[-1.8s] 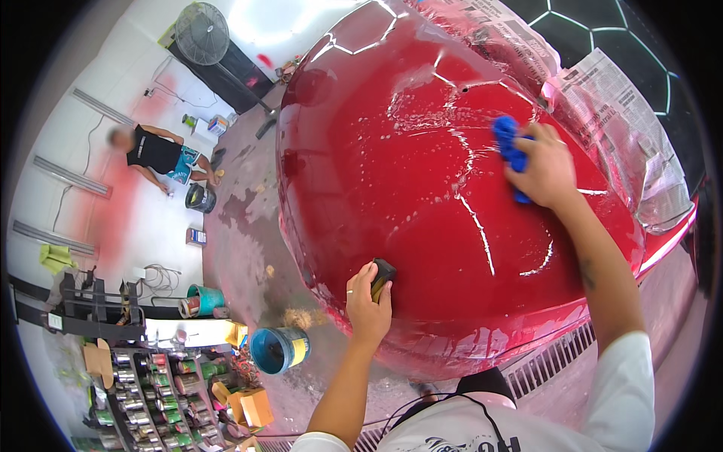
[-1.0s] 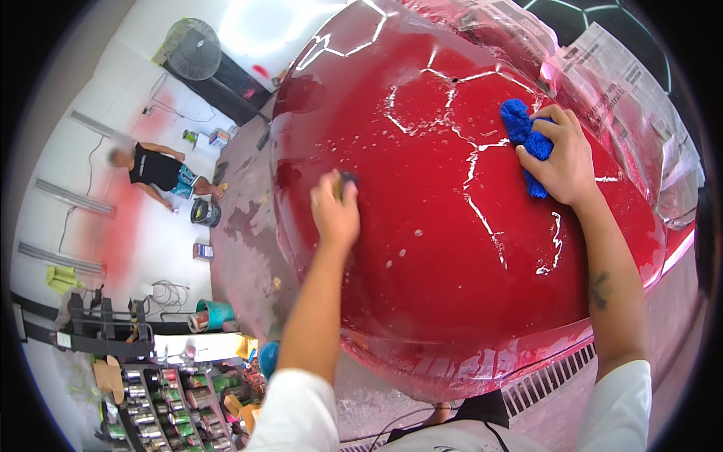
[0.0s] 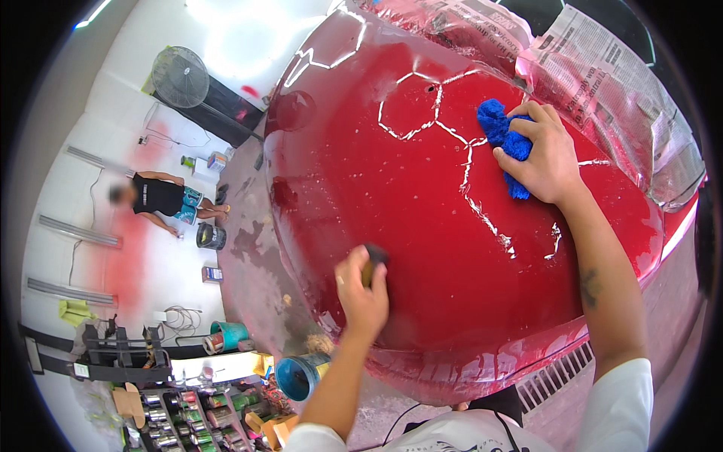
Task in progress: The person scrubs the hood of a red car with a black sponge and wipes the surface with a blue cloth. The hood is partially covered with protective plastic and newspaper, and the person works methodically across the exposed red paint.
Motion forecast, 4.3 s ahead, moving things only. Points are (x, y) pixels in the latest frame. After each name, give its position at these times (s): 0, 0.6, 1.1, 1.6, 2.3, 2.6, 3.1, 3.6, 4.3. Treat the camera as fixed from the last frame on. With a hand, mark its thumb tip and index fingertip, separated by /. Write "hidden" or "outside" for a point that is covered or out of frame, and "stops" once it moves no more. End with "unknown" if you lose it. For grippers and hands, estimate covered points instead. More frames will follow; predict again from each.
blue cloth: (505, 141) (504, 145) (505, 140) (501, 140) (492, 144) (483, 136) (455, 132) (519, 146) (514, 135)
black sanding sponge block: (373, 261) (354, 234) (390, 259) (388, 271) (345, 165) (407, 238) (422, 282) (355, 149) (313, 151)
left hand: (379, 268)/(362, 252) (361, 236)/(345, 223) (395, 265)/(379, 242) (393, 273)/(376, 255) (350, 167)/(333, 153) (415, 245)/(396, 224) (430, 290)/(413, 270) (361, 148)/(347, 142) (322, 154)/(312, 156)
right hand: (503, 151)/(512, 131) (501, 156)/(508, 134) (503, 151)/(510, 130) (500, 153)/(505, 132) (491, 160)/(487, 116) (487, 164)/(469, 117) (459, 136)/(461, 119) (521, 154)/(518, 130) (515, 142)/(511, 122)

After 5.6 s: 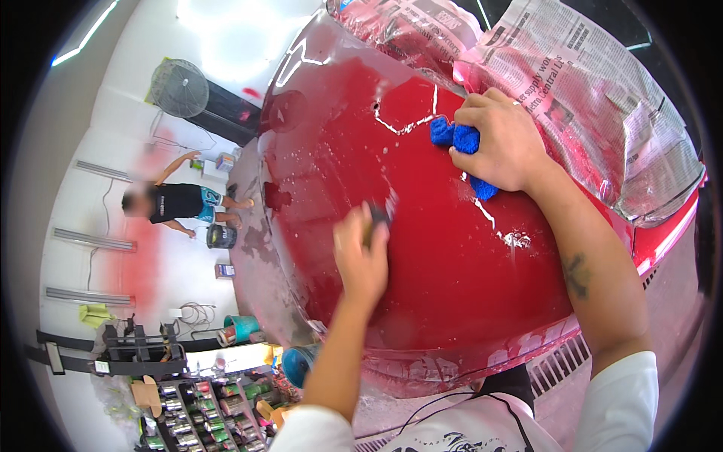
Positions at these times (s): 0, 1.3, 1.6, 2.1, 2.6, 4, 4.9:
blue cloth: (463, 146) (458, 146) (440, 152) (430, 155) (443, 150) (347, 289) (477, 272)
black sanding sponge block: (375, 221) (400, 270) (334, 142) (303, 135) (333, 168) (270, 413) hidden
left hand: (382, 229)/(366, 209) (403, 260)/(387, 237) (343, 147)/(331, 141) (312, 135)/(301, 135) (342, 169)/(333, 161) (272, 408)/(268, 406) (266, 379)/(259, 373)
right hand: (459, 152)/(459, 130) (454, 154)/(451, 128) (438, 159)/(434, 129) (428, 167)/(426, 140) (440, 160)/(438, 134) (356, 303)/(357, 268) (475, 259)/(520, 246)

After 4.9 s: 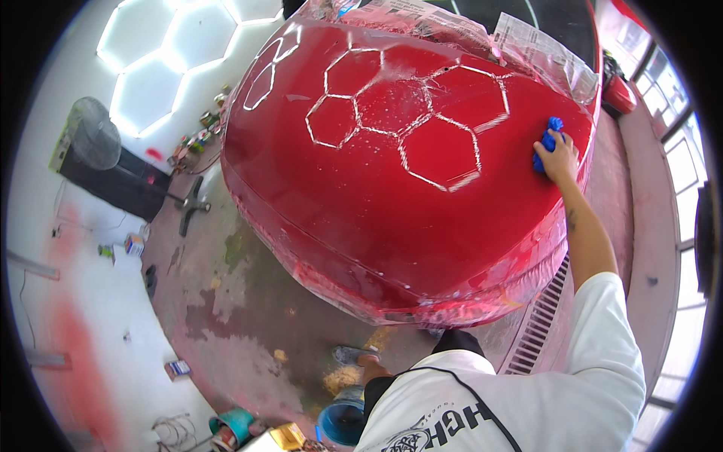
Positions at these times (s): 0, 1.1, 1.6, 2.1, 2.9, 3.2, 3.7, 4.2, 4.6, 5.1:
blue cloth: (547, 145) (377, 219) (262, 149) (360, 218) (262, 83) (254, 87) stops
black sanding sponge block: hidden hidden (178, 286) (181, 217) (183, 204) (195, 172) (205, 187) (227, 235) (295, 355) (285, 397)
black sandpaper sheet: hidden hidden hidden hidden hidden hidden (204, 187) (222, 233) (202, 229) (192, 243)
left hand: (335, 439)/(320, 438) (201, 352)/(200, 350) (184, 287)/(180, 278) (182, 223)/(178, 212) (186, 206)/(182, 196) (196, 174)/(198, 163) (201, 189)/(220, 169) (213, 229)/(219, 222) (199, 229)/(201, 233) (190, 248)/(193, 251)
right hand: (538, 144)/(552, 129) (365, 228)/(380, 208) (259, 173)/(258, 153) (353, 206)/(374, 220) (259, 87)/(269, 72) (200, 154)/(212, 144) (196, 189)/(211, 182) (224, 242)/(238, 233) (298, 352)/(297, 353) (286, 401)/(287, 400)

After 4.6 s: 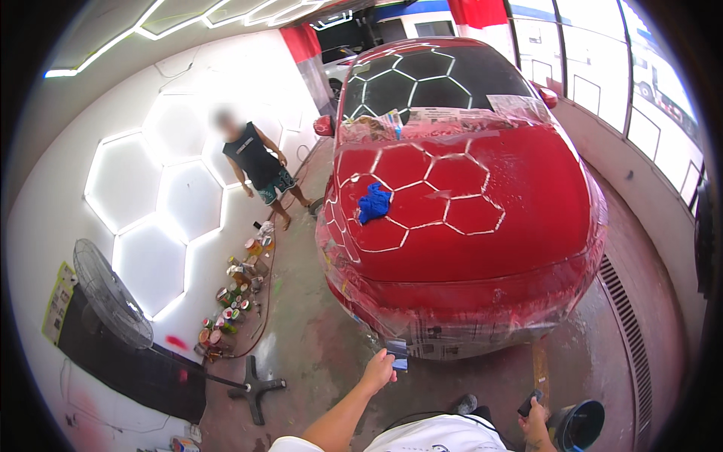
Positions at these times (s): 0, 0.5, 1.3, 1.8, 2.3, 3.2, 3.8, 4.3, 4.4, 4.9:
blue cloth: (374, 203) (374, 203) (374, 203) (374, 203) (386, 194) (511, 257) (569, 380) (566, 428) (557, 429) (563, 437)
black sanding sponge block: (530, 405) outside (589, 438) hidden hidden hidden hidden hidden hidden hidden
black sandpaper sheet: (396, 355) (394, 376) (416, 389) (518, 361) (575, 396) (582, 415) (590, 444) (573, 439) (564, 437) (570, 437)
left hand: (394, 357)/(394, 361) (393, 383)/(397, 385) (418, 395)/(414, 395) (507, 366)/(507, 366) (394, 206)/(373, 185) (513, 275)/(508, 260) (583, 357)/(583, 368) (561, 432)/(572, 421) (553, 433)/(565, 425) (566, 436)/(563, 429)
right hand: (531, 399)/(528, 404) outside (589, 441)/(577, 450) (520, 368)/(523, 353) (566, 401)/(576, 395) (584, 413)/(592, 412) (588, 444)/(595, 439) (570, 438)/(576, 438) (562, 437)/(565, 437) (572, 438)/(569, 442)

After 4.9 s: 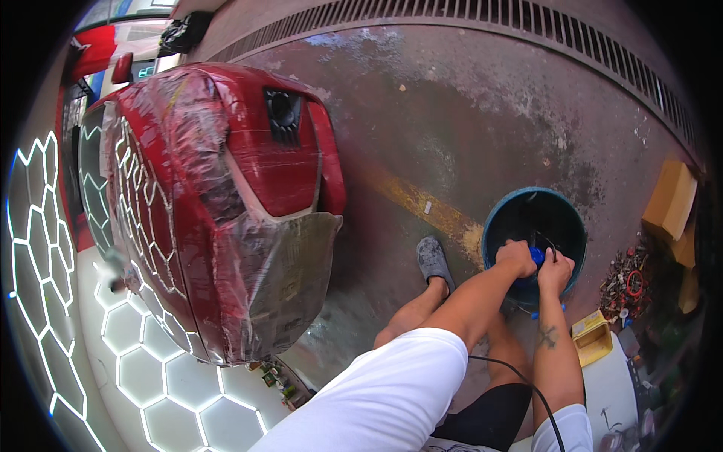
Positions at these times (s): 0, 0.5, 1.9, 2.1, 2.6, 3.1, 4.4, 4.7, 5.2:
blue cloth: (534, 258) (447, 226) (159, 111) (160, 126) (143, 99) (135, 94) (141, 174) stops
black sandpaper sheet: (547, 246) (612, 307) (559, 94) (487, 32) outside (495, 2) (178, 160) (178, 186) (177, 185)
left hand: (529, 267)/(520, 250) (453, 220)/(438, 199) (167, 106)/(158, 103) (165, 123)/(156, 117) (147, 94)/(140, 93) (140, 90)/(136, 91) (149, 177)/(134, 172) (152, 187)/(132, 176) (150, 186)/(133, 175)
right hand: (550, 249)/(554, 252) (608, 303)/(612, 304) (546, 81)/(547, 88) (484, 31)/(488, 33) outside (492, 2)/(497, 7) (182, 178)/(180, 150) (184, 204)/(177, 174) (172, 201)/(181, 170)

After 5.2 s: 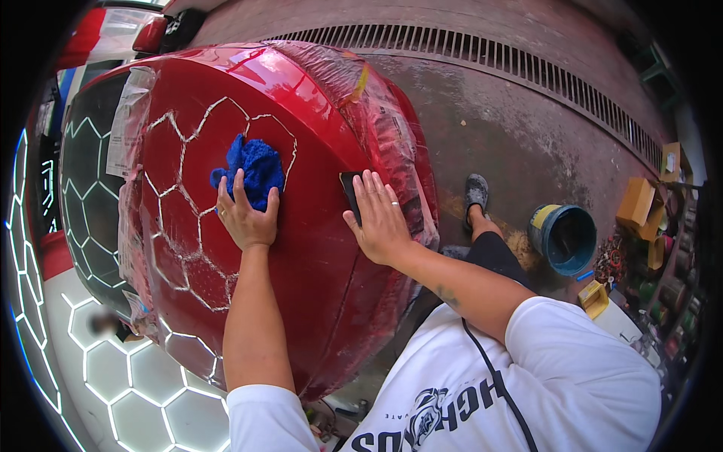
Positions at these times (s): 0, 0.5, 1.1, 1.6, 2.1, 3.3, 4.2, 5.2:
black sandpaper sheet: (354, 192) (350, 175) (335, 142) (346, 168) (354, 183) (291, 128) (273, 112) (356, 187)
right hand: (345, 210)/(359, 174) (344, 199)/(357, 162) (341, 167)/(338, 127) (356, 196)/(350, 156) (361, 205)/(353, 163) (309, 154)/(294, 111) (291, 142)/(281, 105) (358, 205)/(358, 161)

